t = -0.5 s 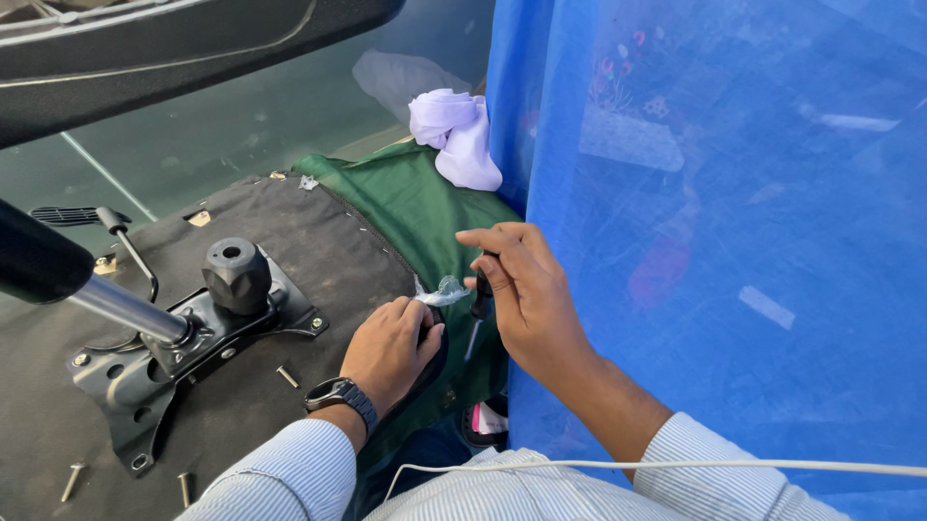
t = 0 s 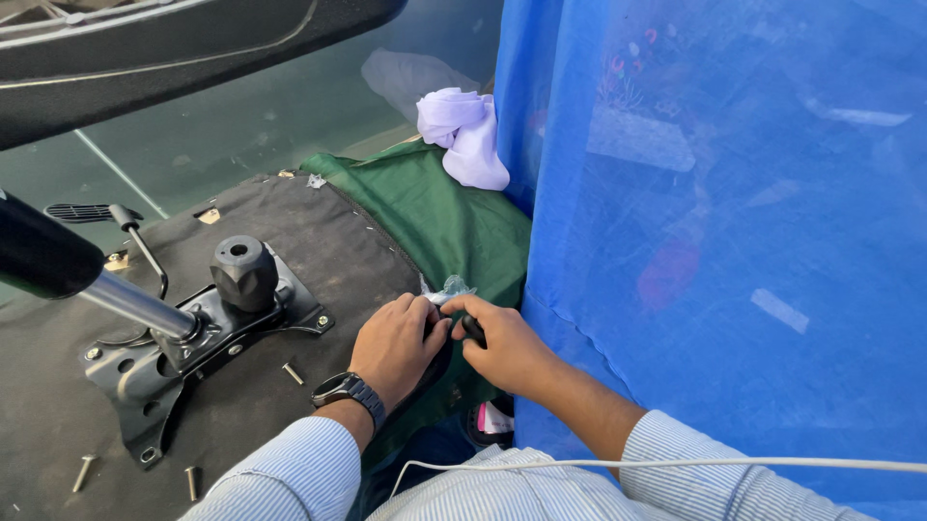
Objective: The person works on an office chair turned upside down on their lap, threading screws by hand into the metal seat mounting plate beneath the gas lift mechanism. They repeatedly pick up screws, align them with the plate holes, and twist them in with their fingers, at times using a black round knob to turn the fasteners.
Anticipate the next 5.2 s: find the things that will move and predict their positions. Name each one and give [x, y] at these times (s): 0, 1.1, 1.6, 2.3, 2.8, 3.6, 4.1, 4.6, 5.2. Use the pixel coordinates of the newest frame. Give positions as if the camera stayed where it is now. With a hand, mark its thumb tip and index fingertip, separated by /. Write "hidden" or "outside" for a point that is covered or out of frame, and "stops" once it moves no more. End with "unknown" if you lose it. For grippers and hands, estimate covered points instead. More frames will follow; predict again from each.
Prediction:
black-handled screwdriver: [474, 331] [463, 329] [463, 328] [490, 357] [493, 354] [490, 346] [470, 329] [496, 354] [497, 355]
left hand: [446, 324]/[429, 324] [432, 344]/[429, 328] [431, 335]/[427, 329] [438, 342]/[428, 334] [440, 336]/[423, 328] [435, 329]/[426, 327] [431, 329]/[417, 327] [442, 341]/[425, 333] [433, 335]/[439, 324]
right hand: [463, 338]/[443, 309] [440, 331]/[447, 325] [439, 330]/[447, 327] [446, 331]/[443, 340] [441, 321]/[444, 337] [441, 322]/[447, 327] [429, 330]/[439, 324] [434, 319]/[437, 331] [441, 316]/[448, 323]

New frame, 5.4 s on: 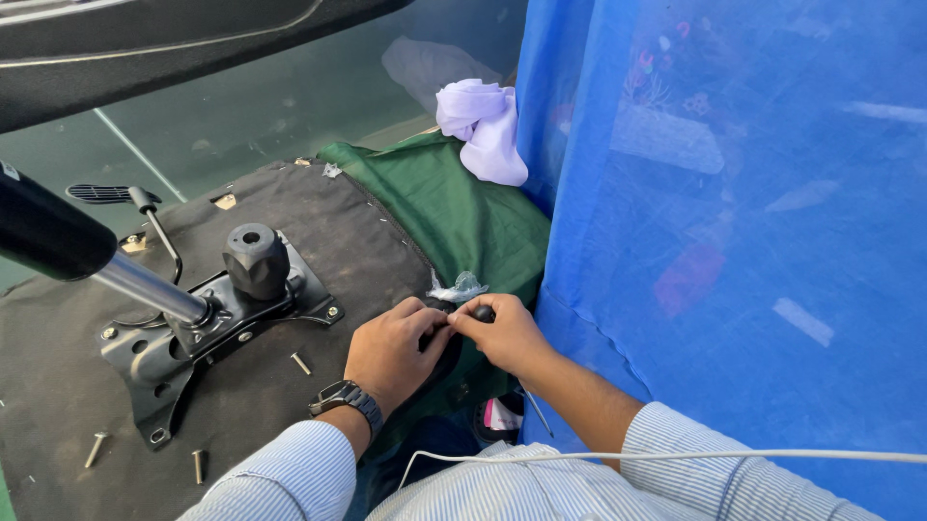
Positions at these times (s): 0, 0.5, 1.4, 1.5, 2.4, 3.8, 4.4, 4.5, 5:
black-handled screwdriver: [508, 355] [505, 358] [472, 355] [460, 352] [415, 329] [342, 279] [341, 293] [346, 290] [348, 283]
silver screw: [332, 311] [332, 311] [332, 311] [332, 311] [332, 311] hidden [324, 329] stops
left hand: [449, 330]/[442, 323] [451, 323]/[438, 322] [338, 335]/[339, 331] [317, 347]/[318, 341] [352, 359]/[321, 315] [339, 348]/[324, 323] stops
right hand: [450, 317]/[454, 324] [449, 320]/[451, 318] [418, 342]/[421, 321] [407, 343]/[407, 318] [380, 327]/[373, 296] [311, 298]/[313, 238] [315, 314]/[316, 261] [316, 312]/[321, 259] [323, 297]/[326, 253]

